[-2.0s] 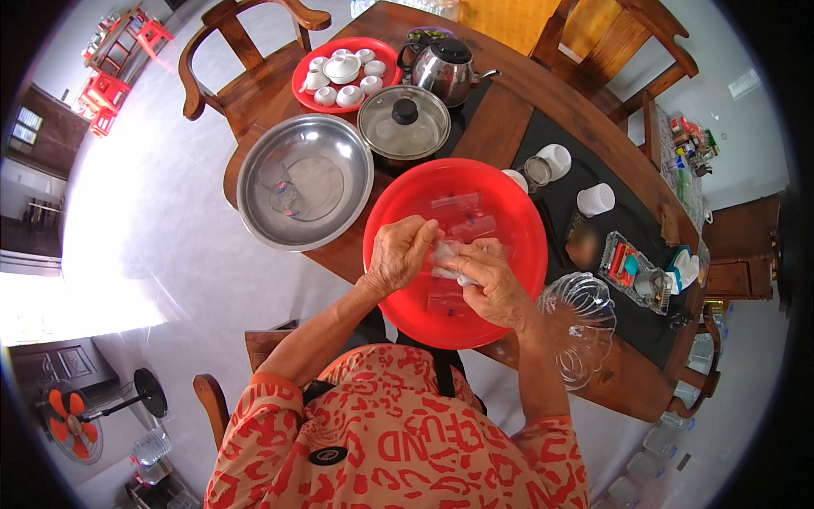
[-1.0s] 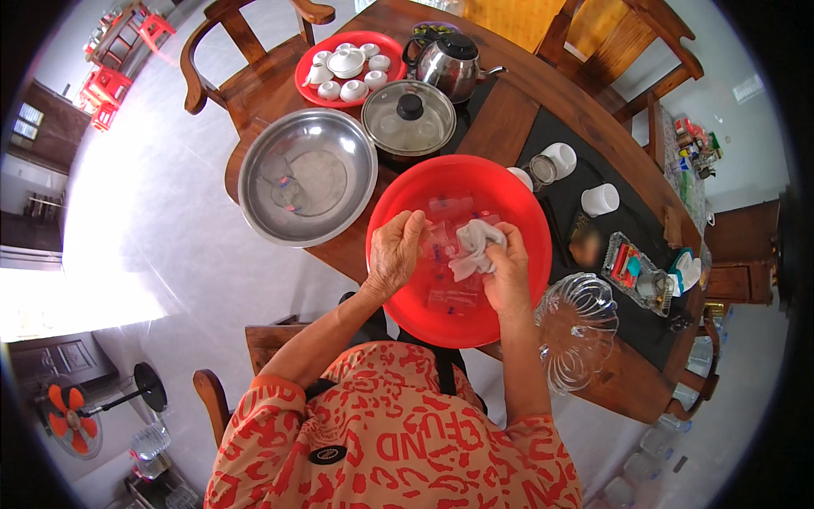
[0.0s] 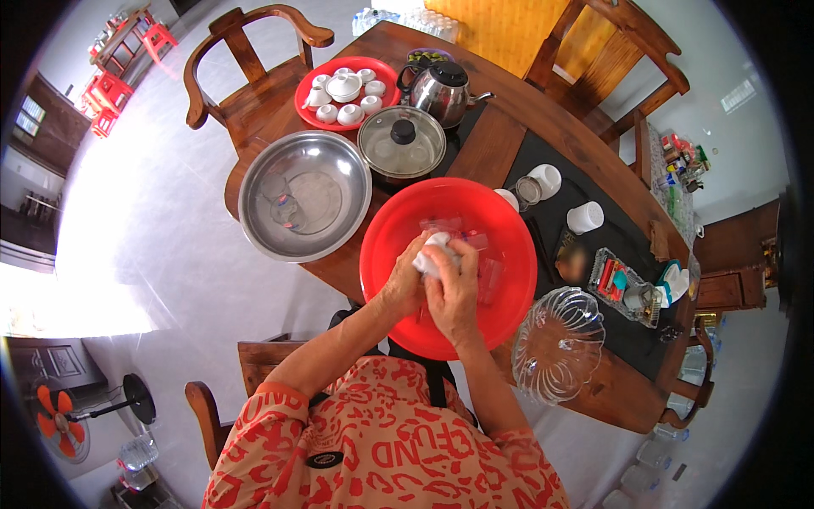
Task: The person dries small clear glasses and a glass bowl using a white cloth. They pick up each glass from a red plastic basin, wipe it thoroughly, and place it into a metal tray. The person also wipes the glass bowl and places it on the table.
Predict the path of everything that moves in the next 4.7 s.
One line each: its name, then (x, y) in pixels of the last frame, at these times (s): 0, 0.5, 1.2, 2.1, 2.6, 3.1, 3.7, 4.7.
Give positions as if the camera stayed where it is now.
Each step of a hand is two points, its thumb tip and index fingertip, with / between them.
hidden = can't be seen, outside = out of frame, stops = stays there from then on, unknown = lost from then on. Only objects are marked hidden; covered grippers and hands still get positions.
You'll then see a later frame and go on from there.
white cloth: (434, 253) (432, 268) hidden (454, 245) (457, 238) (446, 272) (460, 263) (463, 248)
small clear glass: (424, 258) (426, 256) (422, 264) (431, 245) (438, 268) (428, 259) (432, 274) (444, 278)
left hand: (420, 232)/(443, 237) (420, 230)/(439, 235) (412, 225)/(420, 229) (411, 213)/(444, 223) (423, 231)/(456, 238) (409, 220)/(441, 231) (441, 298)/(428, 257) (452, 306)/(436, 262)
right hand: (434, 272)/(432, 248) (434, 284)/(432, 259) (413, 283)/(410, 261) (451, 263)/(458, 238) (454, 254)/(461, 225) (443, 286)/(452, 257) (460, 271)/(459, 253) (473, 253)/(467, 243)

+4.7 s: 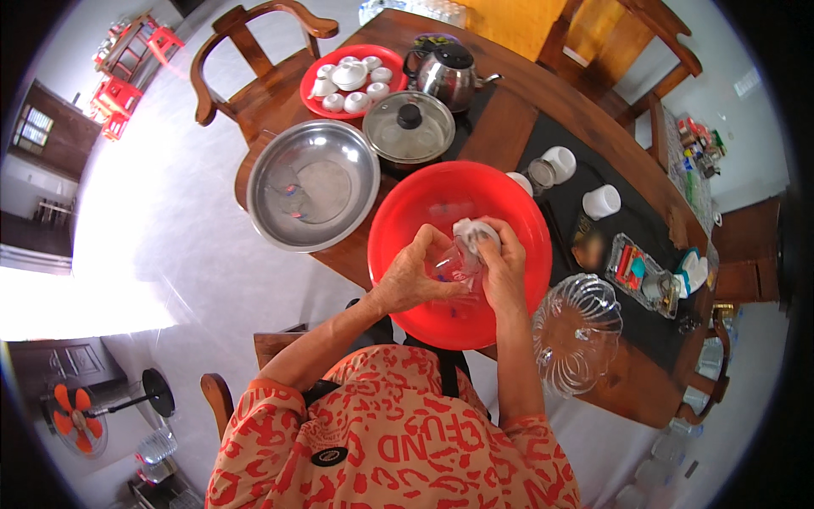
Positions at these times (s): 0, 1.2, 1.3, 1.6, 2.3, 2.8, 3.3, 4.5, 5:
white cloth: (474, 234) (450, 264) (438, 263) (420, 247) (437, 275) (447, 240) (451, 238) (444, 238) (450, 261)
small clear glass: (455, 265) (310, 165) stops
small clear glass: (452, 211) (452, 211) (452, 211) (452, 211) (450, 217) (454, 222) (442, 225) (424, 231) (428, 225)
left hand: (464, 293)/(447, 249) (319, 170)/(307, 150) (318, 170)/(306, 149) (320, 160)/(299, 130) (442, 233)/(443, 205) (433, 220)/(452, 224) (423, 215)/(455, 220) (406, 218)/(425, 219) (414, 210)/(431, 215)
right hand: (484, 239)/(478, 228) (444, 271)/(450, 253) (439, 272)/(445, 252) (419, 274)/(417, 248) (444, 280)/(434, 263) (439, 257)/(449, 237) (445, 258)/(454, 236) (437, 247)/(445, 218) (452, 275)/(454, 250)

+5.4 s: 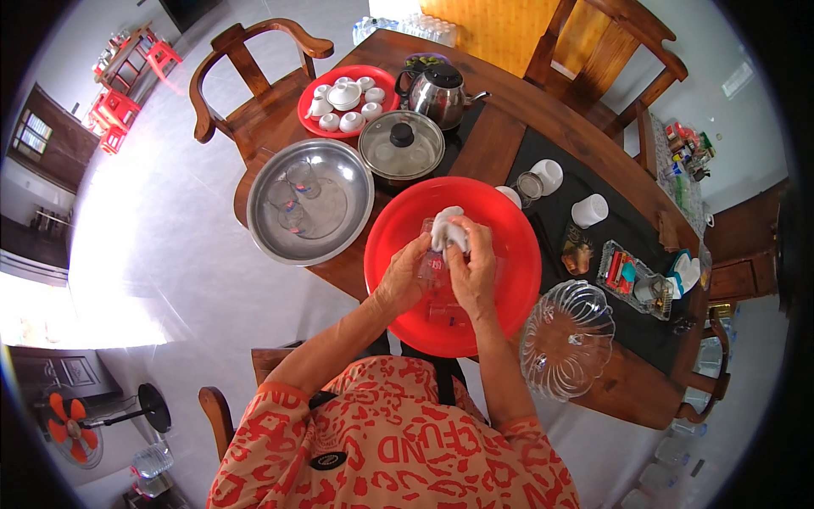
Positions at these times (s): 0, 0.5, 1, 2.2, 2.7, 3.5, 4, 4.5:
white cloth: (448, 229) (445, 239) (435, 275) (459, 236) (443, 259) (451, 265) (458, 261) (461, 255)
left hand: (424, 235)/(443, 233) (422, 236)/(442, 233) (429, 237)/(444, 234) (426, 237)/(445, 240) (422, 220)/(437, 230) (421, 231)/(425, 230) (427, 238)/(425, 220) (420, 235)/(422, 233)
right hand: (450, 246)/(455, 220) (447, 256)/(453, 231) (436, 273)/(435, 260) (456, 251)/(461, 227) (444, 280)/(443, 256) (456, 276)/(457, 255) (458, 264)/(463, 252) (473, 253)/(472, 246)

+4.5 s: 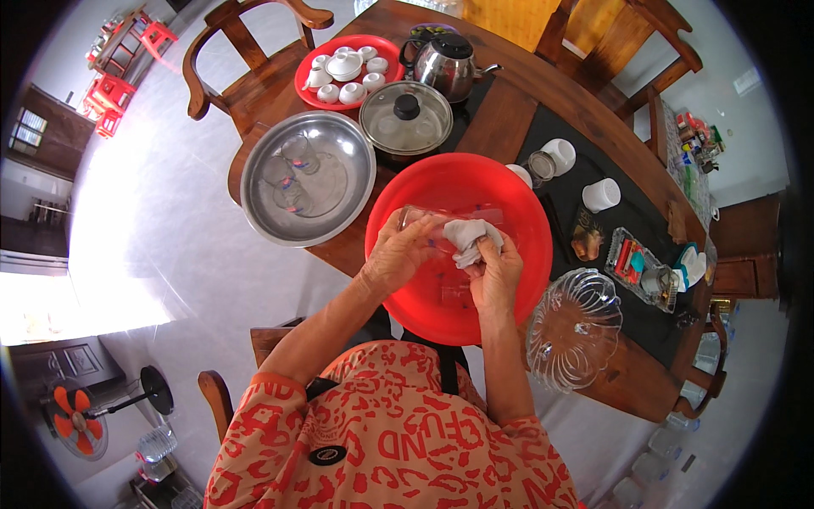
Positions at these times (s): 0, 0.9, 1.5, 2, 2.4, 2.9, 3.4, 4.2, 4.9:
white cloth: (471, 238) (443, 259) (476, 214) (479, 224) (481, 215) (474, 235) (428, 274) stops
small clear glass: (427, 229) (431, 213) (451, 239) (447, 227) (466, 240) (448, 218) (416, 216) (334, 170) (320, 175)
left hand: (427, 216)/(429, 213) (419, 201)/(422, 205) (458, 245)/(450, 221) (426, 210)/(434, 206) (461, 272)/(462, 217) (464, 244)/(453, 203) (441, 245)/(424, 197) (363, 234)/(323, 193) (362, 242)/(331, 201)
right hand: (482, 235)/(482, 228) (443, 274)/(450, 252) (479, 212)/(480, 198) (491, 224)/(486, 212) (494, 215)/(489, 205) (476, 240)/(480, 232) (449, 266)/(453, 228) (338, 191)/(349, 154) (327, 197)/(332, 166)

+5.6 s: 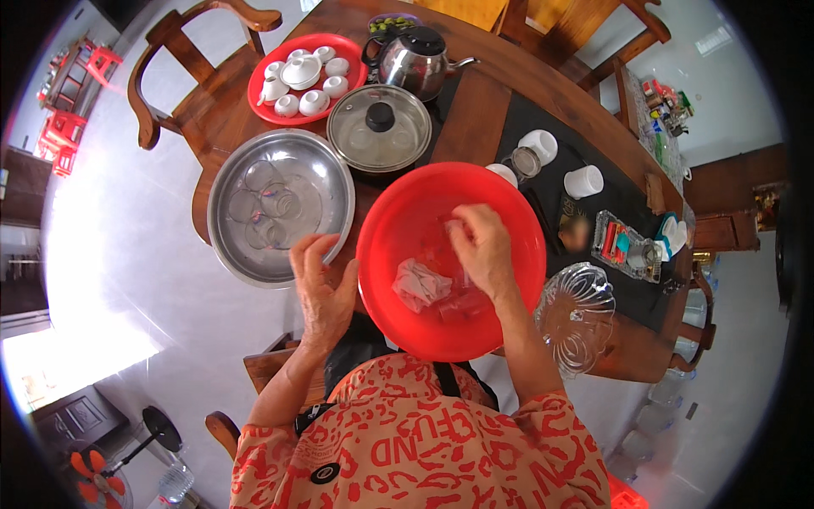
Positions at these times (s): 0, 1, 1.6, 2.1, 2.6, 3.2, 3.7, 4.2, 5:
white cloth: (420, 284) (412, 283) (456, 238) (443, 263) (465, 248) (477, 234) (435, 295) (441, 284) (476, 256)
small clear glass: (453, 232) (424, 221) (436, 235) (447, 238) (442, 232) (446, 246) (430, 242) (415, 231) (439, 260)
left hand: (352, 264)/(336, 238) (425, 240)/(419, 221) (425, 231)/(449, 227) (442, 256)/(449, 232) (434, 231)/(450, 224) (446, 242)/(451, 227) (413, 230)/(436, 220) (404, 218)/(413, 209) (458, 285)/(445, 243)
right hand: (453, 227)/(456, 214) (416, 297)/(412, 282) (453, 243)/(466, 215) (449, 278)/(444, 248) (465, 262)/(472, 231) (481, 237)/(470, 217) (434, 282)/(429, 266) (437, 295)/(434, 275) (477, 261)/(464, 241)

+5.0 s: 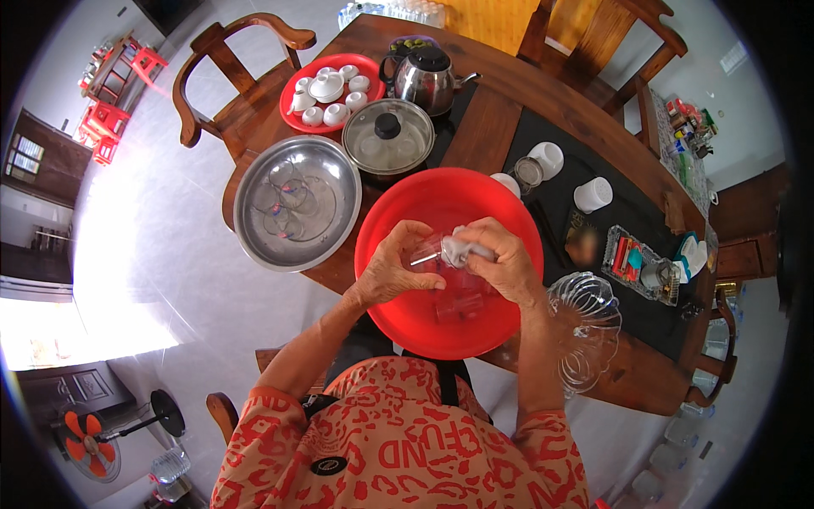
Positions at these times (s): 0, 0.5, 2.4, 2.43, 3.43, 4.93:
white cloth: (463, 251) (453, 245) (432, 237) (432, 238) (444, 263) (451, 249)
small clear glass: (426, 252) (426, 256) (425, 262) (425, 262) (423, 283) (400, 232)
left hand: (445, 278)/(437, 239) (437, 280)/(426, 241) (429, 285)/(423, 248) (431, 287)/(425, 248) (427, 311)/(439, 267) (403, 237)/(399, 230)
right hand: (467, 258)/(455, 238) (457, 260)/(442, 240) (443, 247)/(432, 225) (445, 244)/(436, 223) (433, 268)/(436, 247) (441, 244)/(436, 249)

